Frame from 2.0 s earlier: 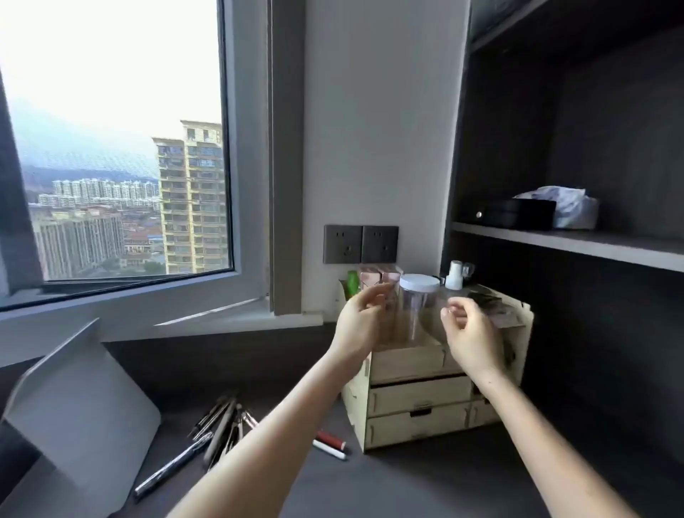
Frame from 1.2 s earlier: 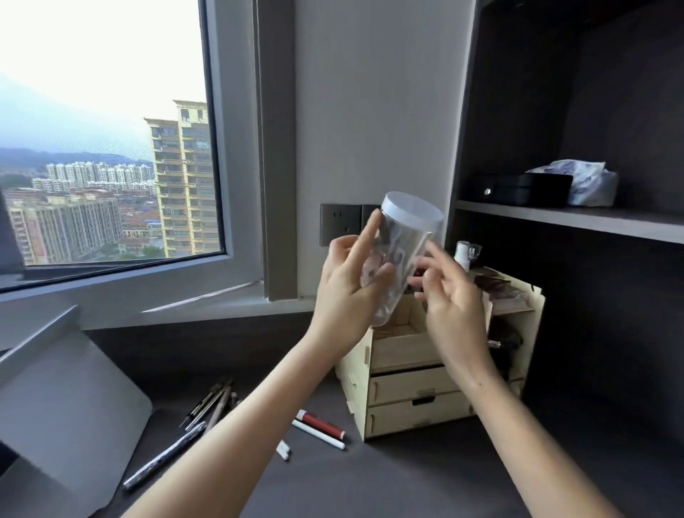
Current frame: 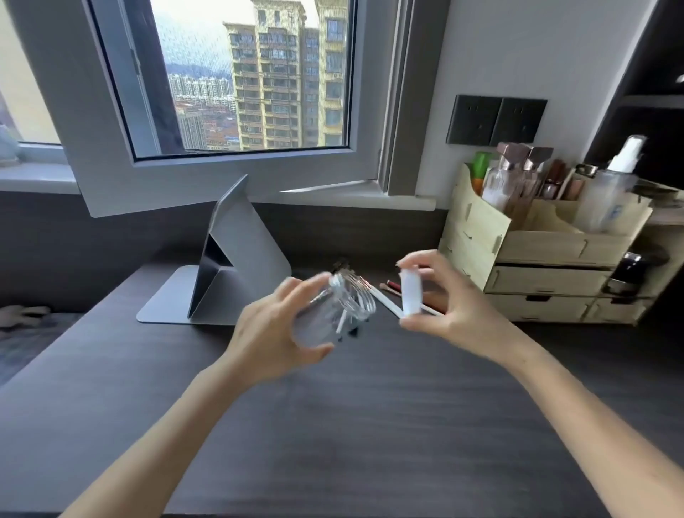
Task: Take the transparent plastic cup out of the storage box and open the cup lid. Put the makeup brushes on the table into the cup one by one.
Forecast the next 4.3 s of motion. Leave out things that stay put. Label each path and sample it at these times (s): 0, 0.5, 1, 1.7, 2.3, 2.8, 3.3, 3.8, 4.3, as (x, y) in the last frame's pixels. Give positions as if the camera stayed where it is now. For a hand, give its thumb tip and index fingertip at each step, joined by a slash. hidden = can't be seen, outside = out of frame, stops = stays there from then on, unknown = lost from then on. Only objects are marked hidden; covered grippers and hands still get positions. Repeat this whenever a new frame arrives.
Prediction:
transparent plastic cup: (329, 313) (282, 288) (292, 293) (316, 299) (288, 285) (292, 288) (307, 306) (267, 281) (257, 277)
white round cup lid: (410, 292) (416, 359) (401, 348) stops
red cosmetic tube: (395, 287) (395, 287) (395, 281) (313, 269) (294, 285) (288, 289) (300, 304) (281, 279) (272, 272)
thick black makeup pen: hidden (346, 308) (346, 308) (346, 308) (352, 309) (376, 266) (324, 311) (274, 301) (265, 297)
silver makeup pencil: (321, 293) (321, 293) (321, 293) (321, 293) (321, 293) (317, 295) (313, 297) (309, 299) (301, 273)
left hand: (335, 349)/(333, 274) (309, 291)/(255, 253) (318, 305)/(266, 257) (325, 321)/(302, 268) (307, 309)/(267, 256) (307, 313)/(271, 259) (318, 324)/(299, 273) (294, 300)/(242, 255) (287, 297)/(230, 253)
right hand: (395, 320)/(394, 273) (417, 340)/(420, 333) (409, 289)/(414, 288) (343, 271)/(338, 261) (349, 301)/(359, 296) (367, 273)/(369, 264) (329, 301)/(322, 290) (328, 289)/(311, 278) (319, 280)/(316, 275)

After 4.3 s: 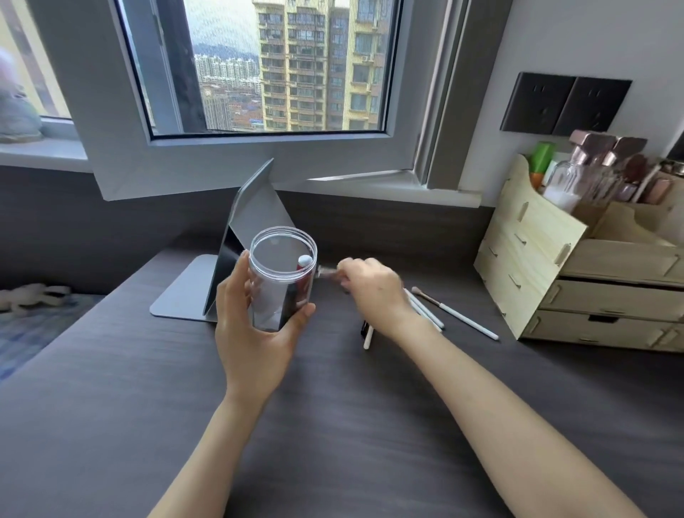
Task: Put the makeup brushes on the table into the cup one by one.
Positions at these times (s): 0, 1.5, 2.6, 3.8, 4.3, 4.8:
transparent plastic cup: (281, 281) (304, 289) (318, 295) (308, 292) stops
red cosmetic tube: (302, 285) (315, 300) (327, 309) (326, 302) stops
thick black makeup pen: (289, 304) (301, 312) (311, 323) (312, 314) stops
gray-brown makeup pencil: (360, 277) (360, 277) (411, 257) hidden hidden hidden
slim black eyebrow pencil: (369, 311) (369, 311) (369, 311) (369, 311) (364, 321) (397, 280)
left hand: (313, 304)/(251, 251) (315, 317)/(284, 257) (327, 323)/(296, 262) (331, 324)/(287, 261) (326, 321)/(282, 259) (329, 325)/(288, 261)
right hand: (347, 282)/(344, 276) (384, 249)/(373, 249) (420, 220)/(411, 212) (407, 246)/(397, 258) (360, 307)/(368, 303) (398, 292)/(390, 283)

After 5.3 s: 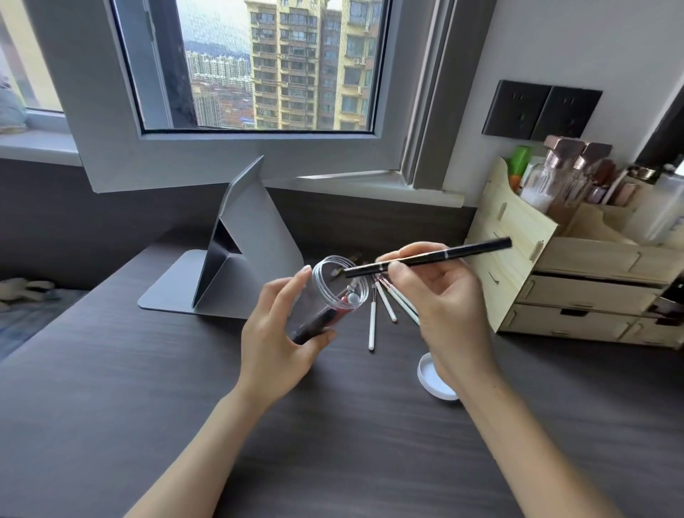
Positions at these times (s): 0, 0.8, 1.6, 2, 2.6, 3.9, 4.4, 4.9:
transparent plastic cup: (325, 300) (274, 281) (319, 298) (337, 315) (302, 287) (333, 317) (318, 299) (322, 304)
red cosmetic tube: (336, 315) (288, 286) (325, 315) (319, 309) (310, 299) hidden (327, 314) hidden
thick black makeup pen: (317, 324) hidden (305, 322) (323, 334) (292, 309) (322, 337) (305, 320) (310, 326)
slim black eyebrow pencil: (425, 258) (273, 283) hidden hidden hidden hidden hidden hidden
pinkish-beige makeup pen: (350, 284) (349, 289) (360, 273) (340, 309) hidden hidden hidden hidden
black and gold makeup pencil: (343, 266) (343, 266) (343, 266) (343, 266) (356, 258) (354, 312) (311, 308) hidden
white makeup brush with rose-gold ferrule: (445, 310) (445, 310) (445, 310) (445, 310) (445, 310) (445, 310) (432, 303) (449, 239)
left hand: (334, 332)/(307, 266) (302, 302)/(248, 250) (327, 323)/(303, 262) (339, 339)/(328, 278) (313, 314)/(279, 257) (339, 341)/(328, 280) (327, 329)/(301, 266) (330, 331)/(304, 267)
right hand: (387, 265)/(389, 257) (355, 286)/(344, 279) (378, 277)/(358, 263) (359, 289)/(383, 293) (358, 267)/(350, 248) (351, 303)/(364, 302) (433, 297)/(426, 294) (448, 236)/(458, 231)

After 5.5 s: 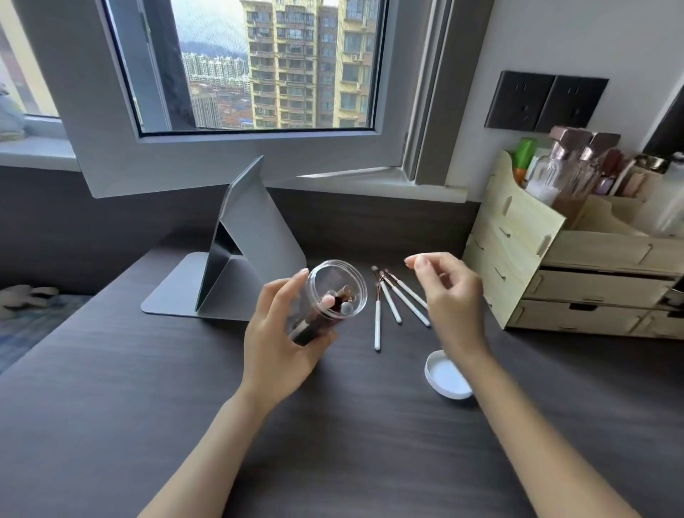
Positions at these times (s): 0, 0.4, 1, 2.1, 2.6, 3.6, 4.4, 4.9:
transparent plastic cup: (324, 303) (321, 301) (326, 306) (322, 301) (334, 310) (306, 292) (318, 298) (318, 301)
white makeup brush with rose-gold ferrule: (316, 317) (311, 313) (318, 318) (313, 312) (325, 324) (298, 303) (309, 310) (312, 305)
white makeup brush with rose-gold ferrule: (406, 302) (404, 295) (440, 243) (341, 291) hidden hidden hidden hidden
white makeup brush with rose-gold ferrule: (408, 292) (408, 292) (408, 292) (432, 250) (363, 286) hidden hidden hidden
white makeup brush with rose-gold ferrule: (390, 300) (390, 300) (390, 300) (390, 300) (393, 295) (398, 288) (322, 292) hidden
left hand: (333, 334)/(308, 271) (331, 332)/(303, 270) (336, 333)/(309, 272) (332, 330)/(303, 268) (342, 340)/(317, 276) (324, 322)/(287, 264) (332, 331)/(300, 269) (337, 332)/(298, 269)
right hand: (417, 259)/(399, 264) (406, 288)/(408, 287) (421, 243)/(432, 241) (429, 251)/(430, 254) (368, 274)/(366, 277) (407, 292)/(405, 290) (351, 256)/(339, 253) (380, 304)/(381, 305)

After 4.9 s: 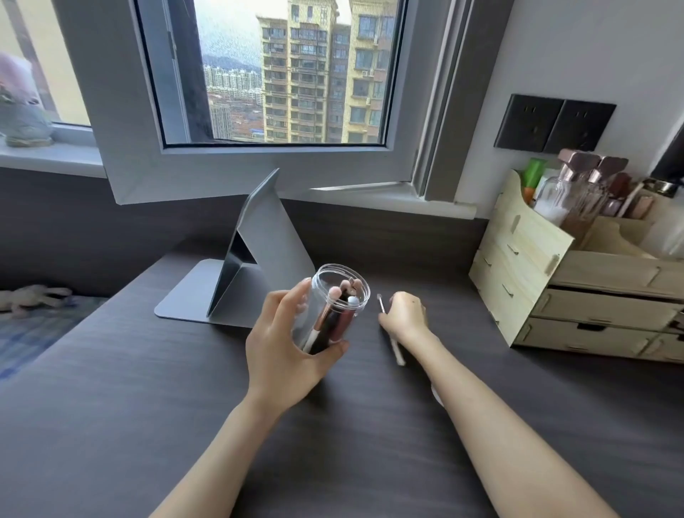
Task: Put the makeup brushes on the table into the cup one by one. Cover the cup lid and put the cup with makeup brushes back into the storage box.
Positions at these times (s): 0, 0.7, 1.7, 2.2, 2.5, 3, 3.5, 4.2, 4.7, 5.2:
transparent plastic cup: (329, 311) (338, 319) (373, 349) (398, 370) (406, 375) (385, 363) (398, 372) (488, 293) outside (668, 213)
white round cup lid: (438, 394) (438, 394) (492, 276) (468, 293) (466, 293) (427, 296) (450, 311) (563, 229) outside outside
red cosmetic tube: (342, 324) (352, 334) (381, 362) (412, 379) (417, 382) (397, 374) (407, 394) (503, 304) outside (669, 221)
white makeup brush with rose-gold ferrule: (390, 331) (351, 285) hidden hidden hidden hidden hidden hidden hidden hidden
left hand: (347, 342)/(311, 279) (359, 349)/(322, 285) (398, 368)/(378, 293) (433, 382)/(418, 305) (437, 380)/(424, 309) (418, 374)/(393, 293) (430, 392)/(412, 308) (522, 310)/(483, 235) outside (591, 229)/(637, 176)
right hand: (387, 316)/(388, 317) (353, 267)/(357, 265) (504, 271)/(477, 262) (476, 293)/(453, 287) (468, 296)/(449, 283) (550, 238)/(462, 220) (413, 313)/(394, 278) (502, 255)/(521, 200) outside (649, 207)/outside

